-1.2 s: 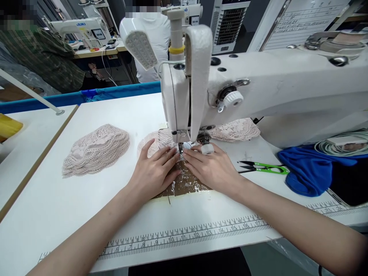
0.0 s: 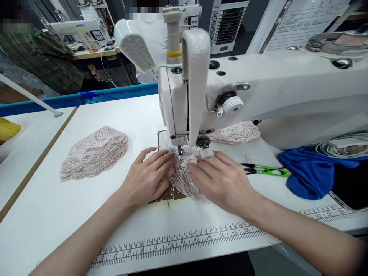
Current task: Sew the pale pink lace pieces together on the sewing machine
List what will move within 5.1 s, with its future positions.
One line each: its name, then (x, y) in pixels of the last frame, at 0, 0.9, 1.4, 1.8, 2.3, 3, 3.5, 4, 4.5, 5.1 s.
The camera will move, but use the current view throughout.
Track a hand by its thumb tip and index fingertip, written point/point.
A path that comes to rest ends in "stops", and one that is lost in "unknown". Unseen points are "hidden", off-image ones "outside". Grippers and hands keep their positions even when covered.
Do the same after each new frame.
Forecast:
pale pink lace piece: (185, 175) (189, 164) (189, 166) (198, 164) (201, 154) (198, 153) (198, 152) (198, 152) (196, 149) (193, 146)
left hand: (166, 172)/(178, 161) (172, 175)/(185, 165) (174, 175)/(187, 166) (175, 174)/(185, 164) (175, 180)/(185, 169) (176, 177)/(185, 166) (174, 175)/(183, 167) (172, 171)/(181, 164) (172, 165)/(179, 157) (172, 162)/(180, 154)
right hand: (190, 175)/(187, 172) (195, 164)/(185, 149) (195, 163)/(185, 150) (188, 179)/(185, 163) (195, 174)/(188, 175) (194, 170)/(188, 171) (193, 168)/(186, 168) (187, 173)/(185, 168) (186, 170)/(183, 162) (187, 167)/(183, 159)

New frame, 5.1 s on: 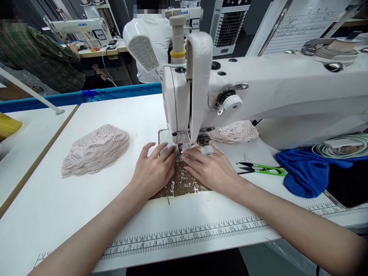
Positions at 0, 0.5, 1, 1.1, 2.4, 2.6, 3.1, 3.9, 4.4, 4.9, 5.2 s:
pale pink lace piece: (194, 143) (191, 146) (195, 170) (197, 183) (89, 141) (105, 141) (100, 144) (96, 147) stops
pale pink lace piece: (233, 131) (233, 131) (233, 131) (233, 131) (233, 131) (233, 131) (233, 131) (225, 131) (205, 162) (188, 213) (186, 206)
left hand: (173, 160)/(181, 152) (172, 158)/(178, 151) (179, 174)/(187, 169) (177, 174)/(182, 176) (62, 123)/(70, 133) (89, 127)/(87, 134) (103, 159)/(101, 136) (182, 182)/(194, 175) (177, 173)/(174, 173) (178, 179)/(175, 179) (177, 175)/(168, 179)
right hand: (187, 165)/(184, 157) (190, 159)/(186, 153) (192, 173)/(189, 176) (193, 175)/(190, 177) (94, 139)/(81, 124) (110, 131)/(101, 124) (107, 130)/(111, 131) (228, 136)/(229, 134) (195, 182)/(191, 189) (183, 184)/(180, 168) (182, 174)/(184, 175)

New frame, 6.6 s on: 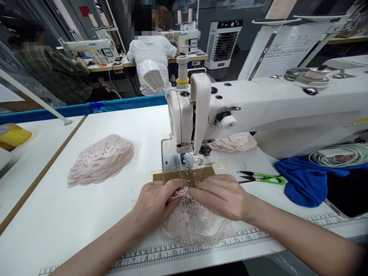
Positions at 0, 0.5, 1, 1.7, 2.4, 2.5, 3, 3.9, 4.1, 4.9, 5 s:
pale pink lace piece: (193, 219) (186, 232) (198, 214) (202, 210) (202, 205) (202, 205) (201, 205) (199, 199) (199, 198) (194, 196) (194, 198)
left hand: (180, 192)/(183, 186) (185, 204)/(190, 211) (183, 187)/(184, 179) (184, 194)/(193, 184) (185, 189)/(191, 178) (184, 189)/(189, 178) (185, 188)/(189, 177) (184, 185)/(190, 174) stops
right hand: (197, 190)/(192, 194) (196, 207)/(195, 213) (190, 175)/(188, 179) (192, 170)/(188, 170) (192, 170)/(192, 168) (192, 170)/(192, 170) (196, 171)/(188, 170) (195, 169)/(191, 166) (196, 166)/(194, 164) (198, 156)/(197, 157) (204, 156)/(203, 155)

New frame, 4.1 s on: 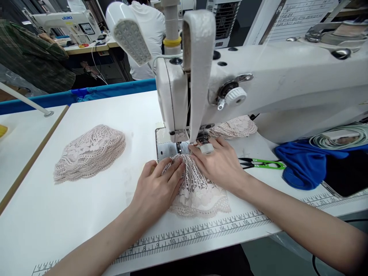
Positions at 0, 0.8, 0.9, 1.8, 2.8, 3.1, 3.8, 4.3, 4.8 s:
pale pink lace piece: (197, 189) (194, 186) (195, 187) (194, 184) (193, 184) (194, 180) (184, 168) (185, 167) (185, 164)
left hand: (181, 175)/(187, 164) (180, 175)/(184, 163) (180, 176)/(185, 163) (181, 171)/(186, 159) (181, 169)/(184, 157) (181, 170)/(184, 156) (180, 190)/(179, 187) (182, 181)/(181, 181) (179, 169)/(186, 164)
right hand: (193, 155)/(191, 153) (195, 145)/(194, 146) (201, 144)/(200, 143) (196, 160)/(189, 156) (198, 157)/(192, 157) (198, 156)/(192, 156) (201, 172)/(205, 178) (202, 176)/(191, 179) (201, 162)/(190, 163)

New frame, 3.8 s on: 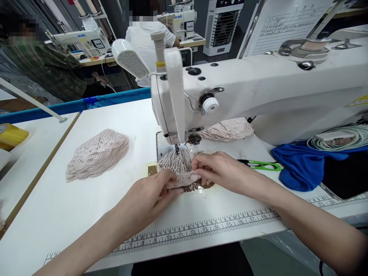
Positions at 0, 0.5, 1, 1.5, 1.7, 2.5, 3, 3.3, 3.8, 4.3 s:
pale pink lace piece: (180, 168) (181, 168) (181, 164) (179, 162) (180, 164) (180, 169) (181, 166) (180, 163) (177, 159) (177, 152)
left hand: (175, 189)/(175, 186) (178, 180)/(177, 180) (176, 169)/(183, 165) (179, 169)/(169, 181) (179, 175)/(173, 183) (175, 186)/(187, 176) (175, 181)/(185, 172) (174, 176)/(182, 168) (172, 168)/(182, 158) (176, 161)/(180, 165)
right hand: (195, 172)/(199, 177) (197, 176)/(187, 179) (195, 163)/(186, 163) (194, 158)/(183, 157) (196, 163)/(186, 164) (197, 176)/(194, 181) (195, 172)/(192, 177) (194, 169)/(189, 171) (195, 160)/(187, 163) (187, 156)/(183, 159)

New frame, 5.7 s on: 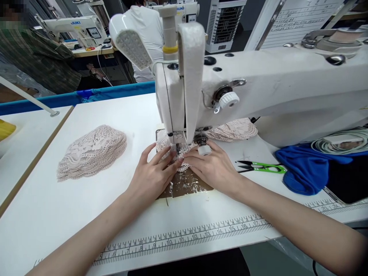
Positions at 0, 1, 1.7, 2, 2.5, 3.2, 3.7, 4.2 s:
pale pink lace piece: (175, 151) (174, 144) (171, 140) (170, 139) (165, 150) (185, 179) stops
left hand: (174, 166)/(184, 160) (174, 171)/(181, 162) (174, 164)/(179, 156) (174, 164)/(179, 156) (179, 172)/(173, 171) (174, 170)/(184, 161) (180, 176)/(185, 162) (181, 177)/(185, 162)
right hand: (191, 158)/(186, 162) (186, 165)/(182, 159) (187, 160)/(185, 158) (186, 160)/(184, 157) (193, 159)/(185, 156) (199, 163)/(189, 163) (194, 161)/(187, 157) (194, 161)/(187, 155)

